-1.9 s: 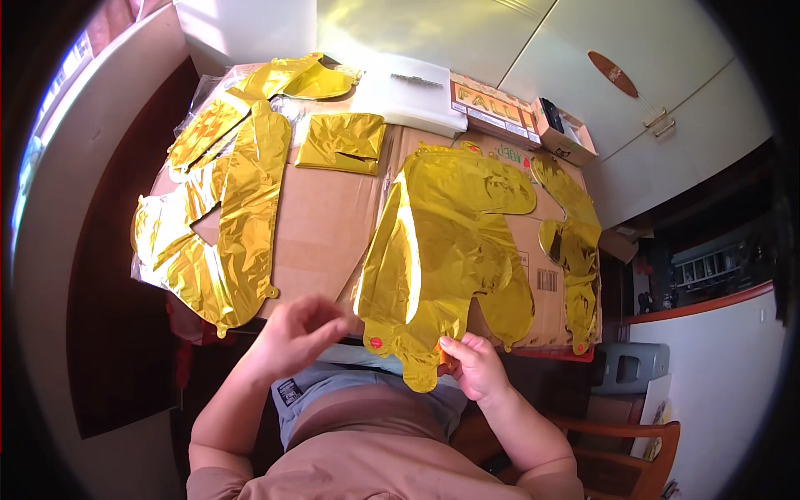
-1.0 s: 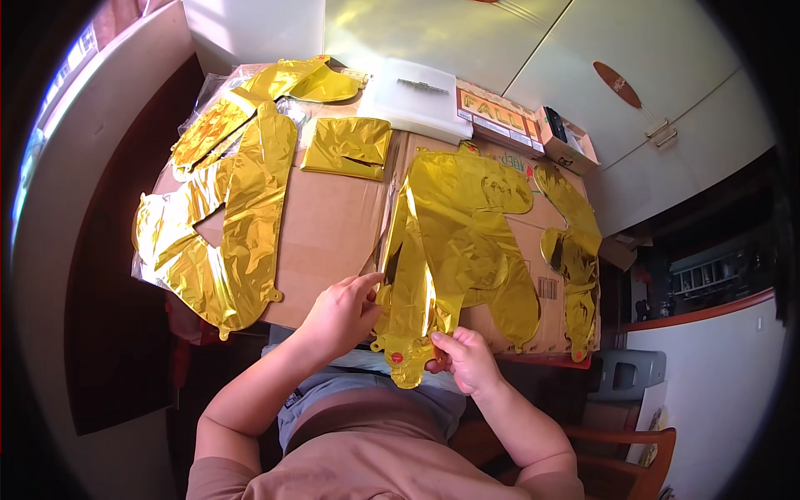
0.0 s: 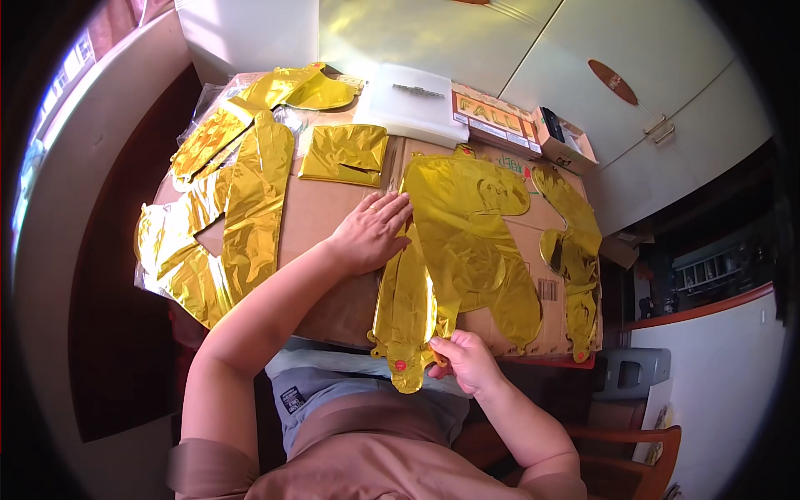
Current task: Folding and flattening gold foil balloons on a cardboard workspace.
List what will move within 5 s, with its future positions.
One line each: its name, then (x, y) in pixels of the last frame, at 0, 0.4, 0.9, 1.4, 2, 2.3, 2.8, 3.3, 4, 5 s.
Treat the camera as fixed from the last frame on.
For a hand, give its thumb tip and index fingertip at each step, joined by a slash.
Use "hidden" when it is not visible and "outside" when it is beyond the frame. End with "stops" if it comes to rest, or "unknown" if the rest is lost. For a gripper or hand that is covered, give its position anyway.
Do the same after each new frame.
left hand: (405, 243)/(410, 202) (408, 251)/(414, 207) (408, 252)/(411, 207) (414, 257)/(418, 210) stops
right hand: (432, 337)/(428, 346) (431, 339)/(423, 344) (466, 316)/(477, 316) (426, 173)/(418, 161) (431, 165)/(434, 153) (416, 165)/(432, 156) (413, 160)/(429, 158) (415, 164)/(422, 158) (450, 174)/(449, 158) (425, 206)/(421, 186)

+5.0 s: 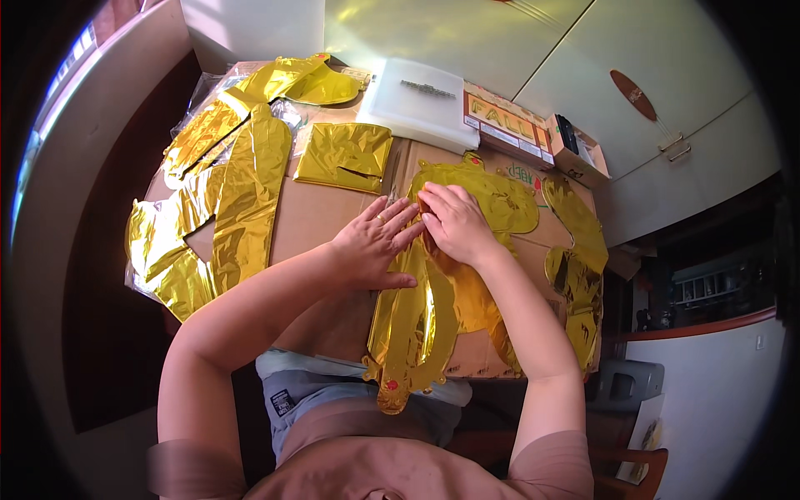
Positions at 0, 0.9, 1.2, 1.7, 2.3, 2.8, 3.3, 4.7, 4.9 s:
left hand: (414, 282)/(422, 217) (409, 296)/(421, 218) (408, 296)/(418, 216) (405, 296)/(416, 226) (403, 279)/(412, 245) (401, 279)/(418, 244) stops
right hand: (428, 216)/(424, 194) (380, 388)/(369, 341) (382, 404)/(373, 354) (399, 367)/(399, 335) (399, 366)/(399, 336) (428, 364)/(428, 350) (425, 358)/(429, 343) (504, 206)/(528, 206) (507, 209)/(517, 205)

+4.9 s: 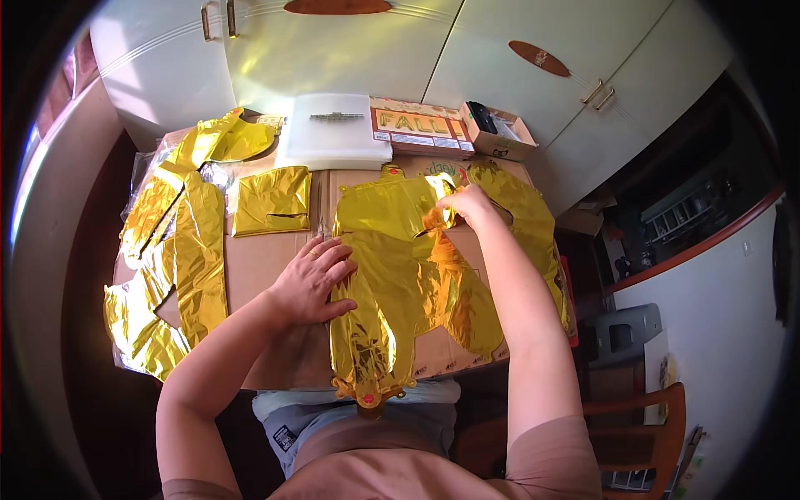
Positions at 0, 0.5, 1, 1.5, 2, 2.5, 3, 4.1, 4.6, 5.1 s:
gold foil letter balloon: (394, 271) (393, 270) (382, 273) (384, 271) (383, 270) (383, 270) (380, 272) (392, 270) (390, 274) (379, 279)
right hand: (441, 206)/(451, 199) (439, 192)/(444, 190) (396, 205)/(401, 204) (408, 210)/(402, 188) (393, 205)/(394, 180) (384, 209)/(389, 180) (361, 213)/(367, 182) (474, 331)/(505, 310) (480, 323)/(492, 327) (368, 326)/(373, 319)

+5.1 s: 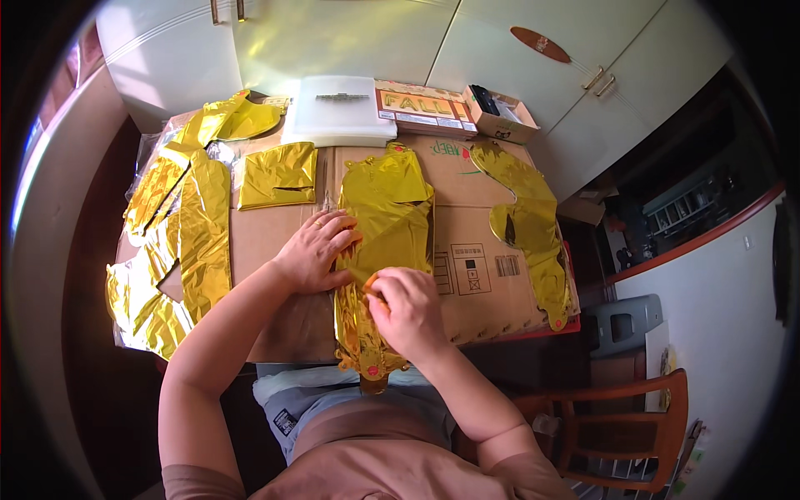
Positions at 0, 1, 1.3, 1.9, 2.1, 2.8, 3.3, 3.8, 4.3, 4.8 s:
left hand: (351, 272)/(357, 233) (356, 258)/(359, 226) (361, 277)/(362, 227) (360, 281)/(362, 228) (358, 282)/(360, 231) (359, 281)/(360, 229) (362, 280)/(361, 229) (358, 289)/(363, 229) (350, 288)/(365, 229) (346, 281)/(363, 229)
right hand: (374, 296)/(379, 288) (363, 323)/(373, 304) (368, 328)/(369, 306) (414, 212)/(418, 185) (405, 219)/(412, 190) (401, 223)/(409, 192) (398, 220)/(409, 191) (400, 219)/(409, 190) (408, 215)/(411, 190) unknown

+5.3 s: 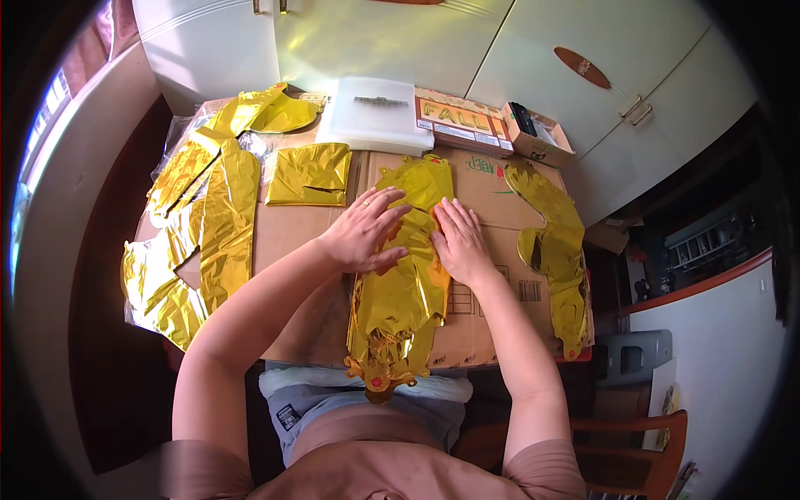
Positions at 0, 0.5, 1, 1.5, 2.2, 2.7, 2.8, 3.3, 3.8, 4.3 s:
left hand: (403, 252)/(408, 207) (416, 239)/(414, 201) (415, 239)/(413, 202) (415, 252)/(412, 203) (416, 251)/(414, 198) (415, 251)/(413, 200) (416, 250)/(418, 201) (417, 251)/(428, 209) (420, 238)/(421, 202) (417, 229)/(417, 203)
right hand: (434, 233)/(440, 206) (434, 234)/(439, 209) (441, 223)/(441, 204) (442, 196)/(443, 176) (439, 196)/(443, 171) (438, 197)/(441, 172) (439, 198)/(441, 172) (462, 201)/(462, 179) (439, 247)/(444, 215) (447, 237)/(451, 210)

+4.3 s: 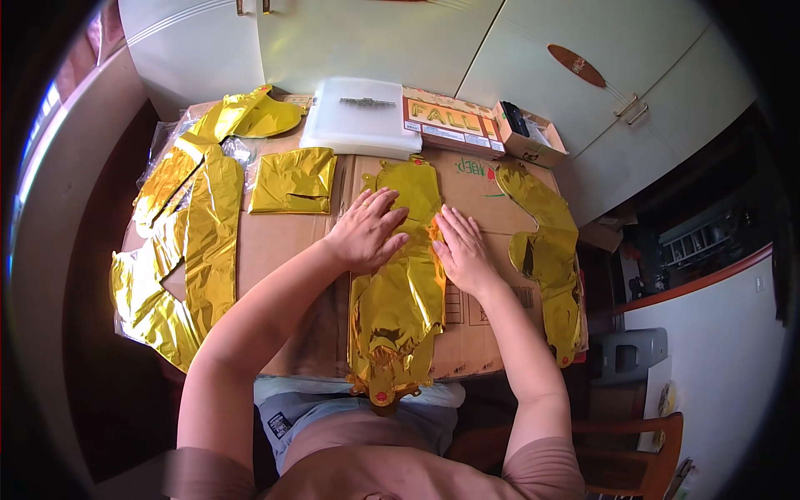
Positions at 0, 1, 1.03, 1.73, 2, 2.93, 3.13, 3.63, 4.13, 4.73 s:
left hand: (403, 236)/(404, 208) (410, 224)/(416, 207) (410, 224)/(416, 207) (408, 222)/(418, 206) (410, 225)/(424, 207) (411, 223)/(418, 202) (408, 217)/(408, 203) (399, 189)/(398, 190) (384, 257)/(372, 206) (419, 261)/(423, 210)

